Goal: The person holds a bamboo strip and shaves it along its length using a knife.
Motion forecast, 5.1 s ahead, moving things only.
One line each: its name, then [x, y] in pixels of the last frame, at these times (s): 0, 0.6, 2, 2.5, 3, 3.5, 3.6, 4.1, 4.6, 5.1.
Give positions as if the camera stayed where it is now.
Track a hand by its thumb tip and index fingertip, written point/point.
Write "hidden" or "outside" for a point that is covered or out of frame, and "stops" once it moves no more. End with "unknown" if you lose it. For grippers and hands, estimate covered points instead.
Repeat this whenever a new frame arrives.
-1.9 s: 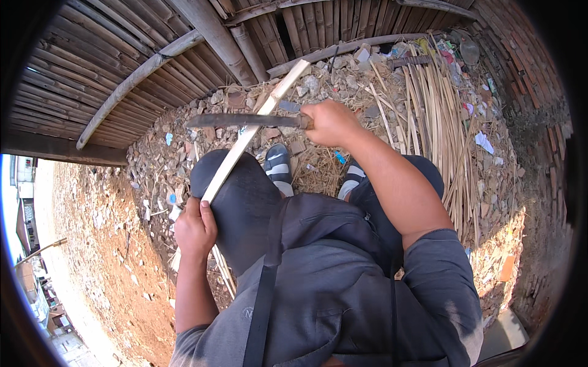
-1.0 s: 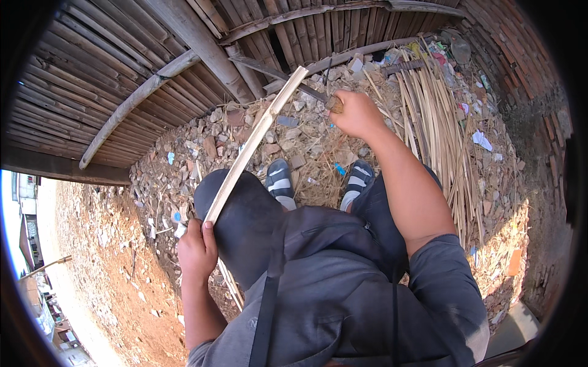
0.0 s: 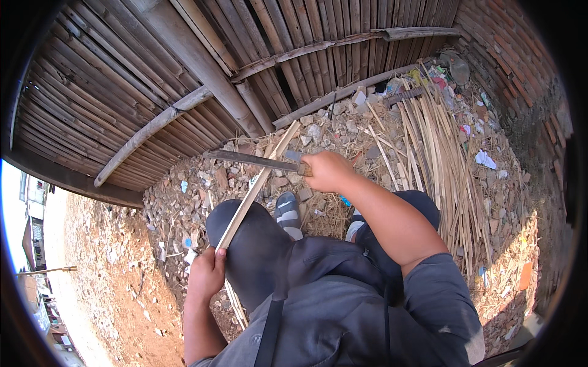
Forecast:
pale bamboo strip: [250, 198] [246, 198] [257, 212] [242, 203] [251, 209] stops
large knife with wooden handle: [271, 163] [266, 163] [303, 97] [255, 187] [269, 168] [267, 163] [261, 164] [267, 163] [261, 161] [253, 191]
left hand: [222, 251]/[215, 261] [219, 250]/[217, 261] [224, 267]/[214, 270] [222, 265]/[218, 274] [228, 265]/[224, 271] stops
right hand: [305, 179]/[306, 167] [308, 177]/[309, 164] [317, 139]/[327, 126] [300, 194]/[297, 178] [305, 183]/[304, 167] [305, 179]/[306, 166] [304, 180]/[304, 166] [304, 178]/[304, 166] [305, 172]/[307, 161] [293, 202]/[292, 191]

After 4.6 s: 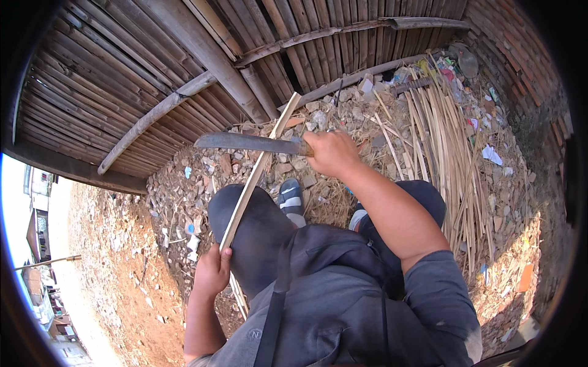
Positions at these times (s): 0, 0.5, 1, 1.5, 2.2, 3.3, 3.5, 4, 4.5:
large knife with wooden handle: [266, 144] [257, 174] [265, 153] [255, 159] [271, 142] [255, 167] [269, 150] [262, 146] [263, 150]
left hand: [230, 249]/[223, 256] [231, 248]/[224, 256] [231, 247]/[223, 254] [229, 246]/[223, 252] [227, 247]/[220, 258] [222, 251]/[231, 269] [224, 253]/[231, 270] [221, 253]/[228, 270] [216, 253]/[224, 269]
right hand: [311, 157]/[313, 146] [298, 187]/[297, 176] [308, 169]/[309, 159] [301, 170]/[302, 158] [312, 161]/[311, 146] [301, 174]/[300, 160] [308, 167]/[307, 155] [299, 173]/[296, 157] [308, 160]/[308, 149]

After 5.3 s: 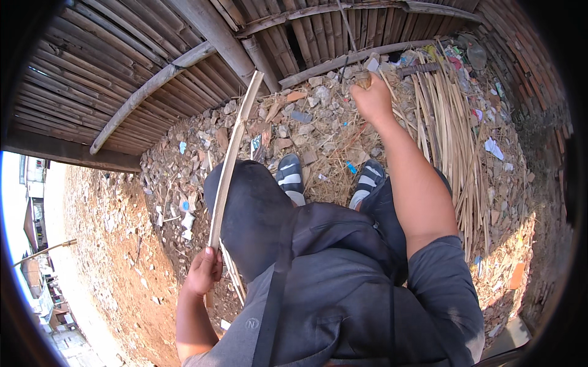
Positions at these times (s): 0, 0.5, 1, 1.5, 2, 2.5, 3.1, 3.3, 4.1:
pale bamboo strip: [228, 168] [246, 176] [240, 175] [248, 173] [251, 172] [237, 171] [248, 175] stops
large knife with wooden handle: [356, 53] [271, 109] [251, 168] [272, 125] [240, 172] [249, 156] [242, 169] [267, 124] [268, 122]
left hand: [209, 246]/[220, 261] [220, 246]/[229, 264] [218, 240]/[229, 257] [224, 240]/[231, 255] [225, 241]/[235, 256] [218, 237]/[228, 252] stops
right hand: [355, 87]/[360, 79] [315, 133]/[316, 118] [300, 163]/[294, 147] [309, 146]/[305, 132] [295, 156]/[290, 142] [299, 155]/[298, 143] [292, 161]/[289, 149] [304, 143]/[307, 132] [310, 138]/[312, 126]

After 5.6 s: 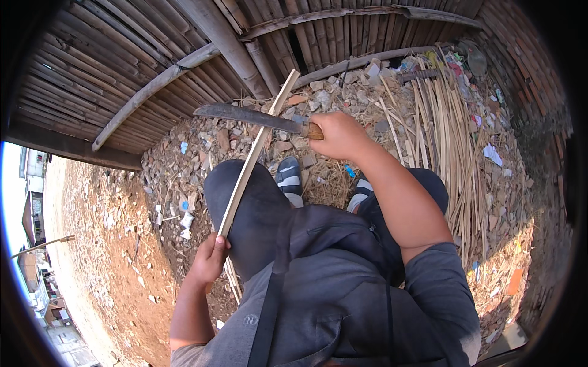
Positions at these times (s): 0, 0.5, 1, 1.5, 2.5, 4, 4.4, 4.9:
large knife with wooden handle: [266, 120] [246, 168] [266, 117] [272, 120] [269, 116] [243, 182] [271, 114] [267, 117]
right hand: [313, 144]/[318, 131] [300, 160]/[304, 146] [314, 136]/[320, 126] [314, 136]/[320, 125] [324, 127]/[330, 120] [299, 159]/[298, 148] [318, 137]/[319, 124] [312, 140]/[311, 131]

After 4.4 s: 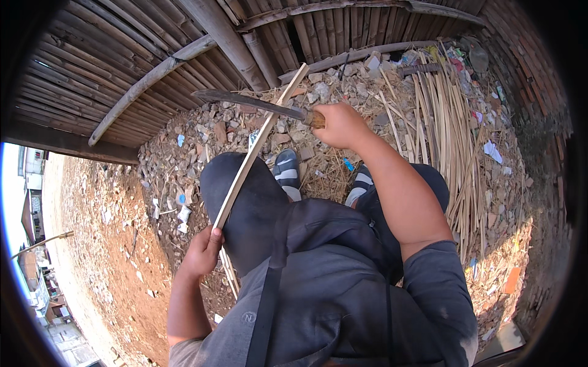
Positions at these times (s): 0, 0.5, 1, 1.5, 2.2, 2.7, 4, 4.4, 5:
pale bamboo strip: [247, 161] [246, 164] [248, 162] [241, 166] [238, 157] [237, 160] [234, 159] [239, 165] [244, 171]
large knife with wooden handle: [267, 106] [264, 110] [268, 103] [333, 61] [232, 170] [248, 132] [234, 166] [303, 74] [268, 122]
left hand: [217, 229]/[221, 244] [216, 231]/[220, 245] [220, 230]/[224, 244] [211, 237]/[214, 248] [212, 233]/[216, 246] [211, 234]/[217, 248] [209, 233]/[215, 249] [210, 239]/[214, 255] [217, 236]/[221, 252]
right hand: [316, 131]/[317, 117] [310, 134]/[308, 124] [308, 137]/[309, 126] [355, 100]/[360, 90] [293, 153]/[291, 138] [304, 138]/[302, 122] [292, 153]/[290, 140] [331, 112]/[333, 105] [306, 138]/[305, 124]

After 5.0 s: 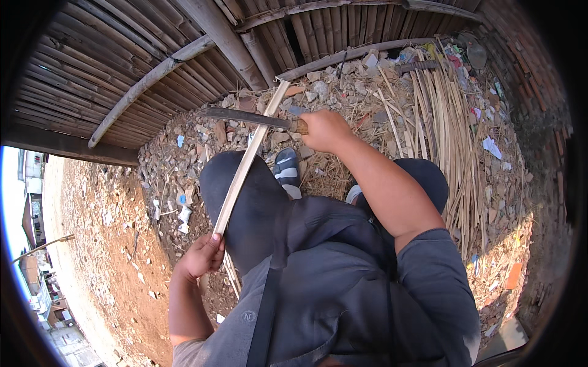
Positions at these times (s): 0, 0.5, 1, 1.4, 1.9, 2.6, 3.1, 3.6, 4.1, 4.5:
pale bamboo strip: [243, 169] [239, 160] [242, 160] [241, 159] [243, 161] [244, 159] [249, 161] [230, 152] [263, 110] [278, 56]
large knife with wooden handle: [266, 120] [233, 173] [262, 109] [243, 144] [275, 76] [256, 114] [261, 128] [270, 74] [298, 75] [331, 41]
left hand: [217, 234]/[221, 251] [215, 234]/[219, 249] [220, 231]/[221, 241] [227, 234]/[214, 238] [220, 234]/[209, 238] [217, 229]/[210, 233] [210, 234]/[204, 229] [180, 170]/[178, 166] [217, 76]/[205, 72] [251, 55]/[276, 32]
right hand: [304, 135]/[303, 122] [288, 153]/[287, 141] [312, 126]/[314, 117] [296, 148]/[295, 135] [319, 113]/[323, 105] [314, 132]/[314, 119] [324, 129]/[320, 117] [318, 111]/[323, 95] [310, 125]/[308, 115] [326, 102]/[332, 94]

